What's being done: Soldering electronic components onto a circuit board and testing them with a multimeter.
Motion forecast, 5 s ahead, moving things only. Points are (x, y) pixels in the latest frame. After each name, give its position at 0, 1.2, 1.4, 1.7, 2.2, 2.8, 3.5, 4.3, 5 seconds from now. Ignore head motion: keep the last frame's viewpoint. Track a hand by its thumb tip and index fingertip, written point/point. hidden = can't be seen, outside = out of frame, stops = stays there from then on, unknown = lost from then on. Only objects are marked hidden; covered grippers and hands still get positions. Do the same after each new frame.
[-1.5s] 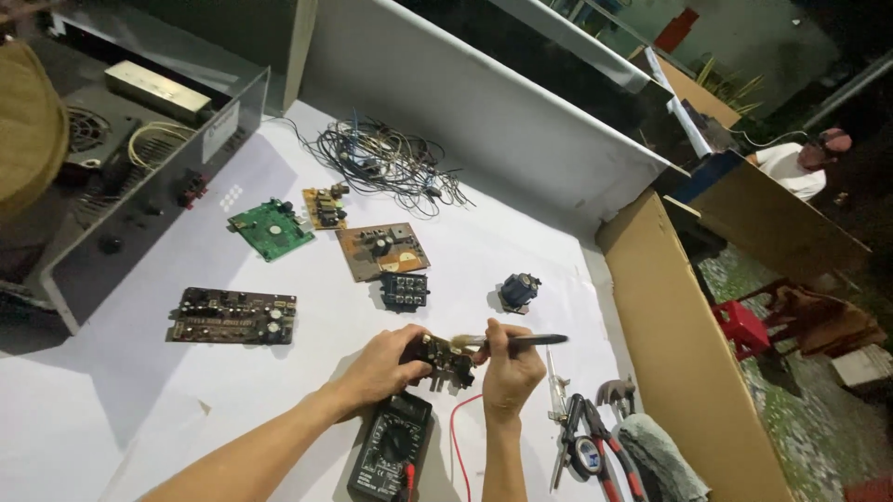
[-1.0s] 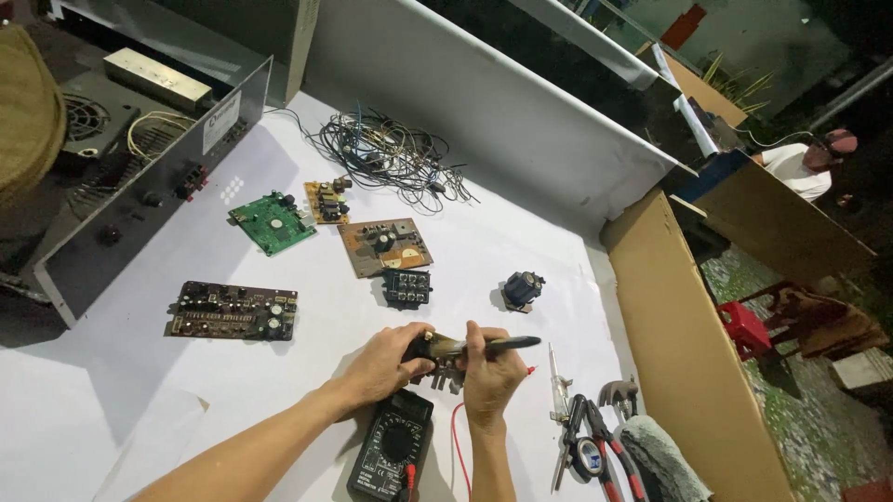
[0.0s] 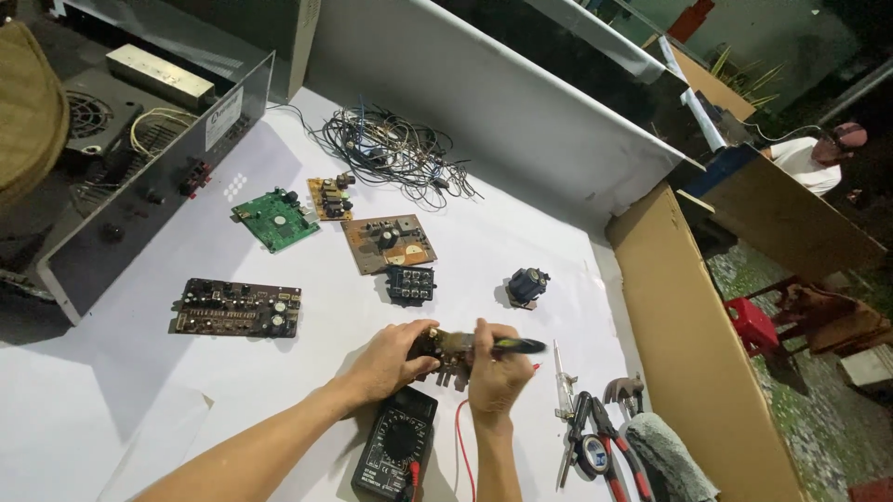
black-handled paintbrush: (491, 343) (487, 343) (487, 342) (486, 342) (491, 344) (464, 341) (487, 341) (501, 337) (484, 340)
left hand: (437, 362)/(437, 327) (437, 372)/(436, 314) (438, 372)/(437, 313) (440, 371)/(437, 313) (441, 370)/(439, 310) (432, 371)/(438, 308) (437, 374)/(435, 304) (435, 371)/(440, 315) (437, 367)/(439, 313)
right hand: (482, 325)/(475, 337) (477, 323)/(477, 335) (473, 321)/(472, 342) (476, 324)/(471, 343) (478, 324)/(473, 333) (442, 329)/(441, 334) (470, 324)/(470, 325) (479, 312)/(477, 315) (467, 324)/(461, 349)

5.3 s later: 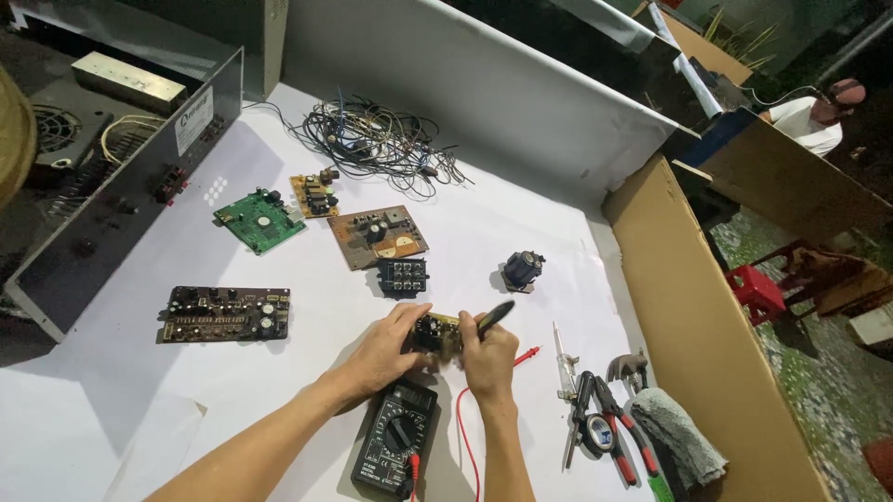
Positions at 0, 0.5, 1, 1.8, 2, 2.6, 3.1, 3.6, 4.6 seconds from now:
black-handled paintbrush: (481, 326) (495, 329) (482, 325) (522, 349) (511, 351) (509, 350) (497, 350) (518, 355) (498, 350)
left hand: (429, 359)/(431, 306) (417, 348)/(427, 314) (412, 346)/(429, 316) (433, 354)/(431, 314) (431, 352)/(432, 317) (426, 350)/(432, 322) stops
right hand: (463, 313)/(461, 338) (489, 308)/(476, 327) (467, 308)/(464, 334) (519, 333)/(500, 337) (498, 336)/(487, 340) (497, 335)/(485, 342) (485, 335)/(475, 343) (510, 337)/(494, 345) (482, 336)/(473, 350)

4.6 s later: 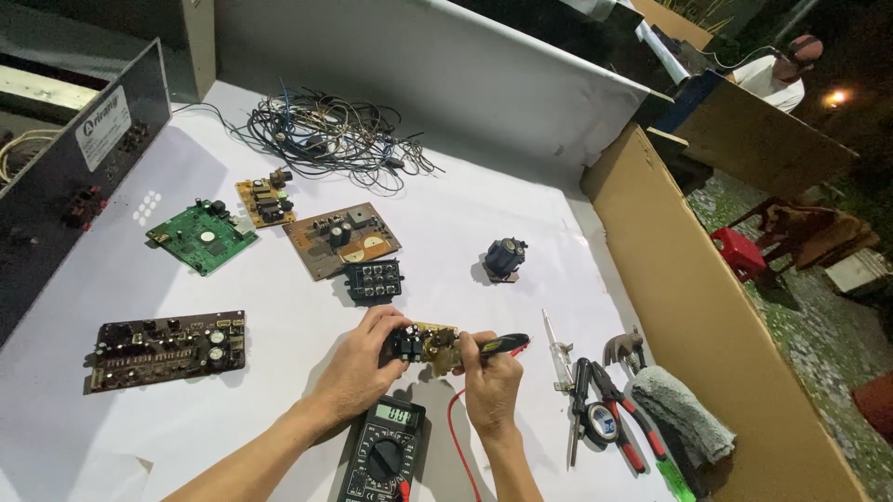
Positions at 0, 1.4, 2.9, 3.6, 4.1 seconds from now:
black-handled paintbrush: (483, 350) (488, 354) (474, 360) (467, 358) (514, 346)
right hand: (464, 337)/(455, 353) (470, 341)/(461, 357) (451, 348)/(446, 350) (448, 349)/(445, 360) (499, 331)/(491, 328)

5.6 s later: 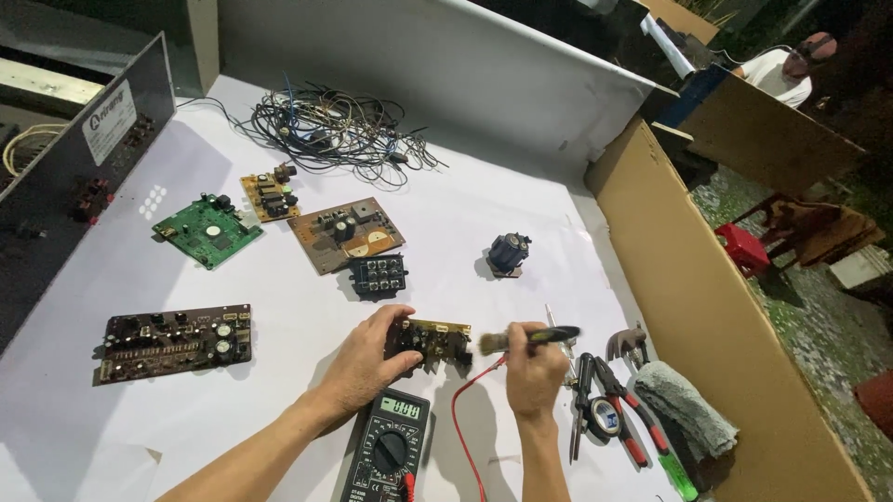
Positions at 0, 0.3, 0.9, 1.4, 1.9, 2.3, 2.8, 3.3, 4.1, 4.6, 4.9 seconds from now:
black-handled paintbrush: (529, 337) (518, 341) (523, 341) (497, 344) (491, 344) (477, 350) (494, 350) (444, 363) (482, 354) stops
right hand: (515, 326)/(505, 338) (504, 327)/(498, 347) (508, 328)/(501, 341) (479, 334)/(477, 349) (473, 334)/(470, 346) (455, 342)/(450, 355) (481, 338)/(469, 340) (421, 355)/(421, 346) (470, 339)/(462, 340) (456, 341)/(449, 334) (464, 341)/(459, 348)

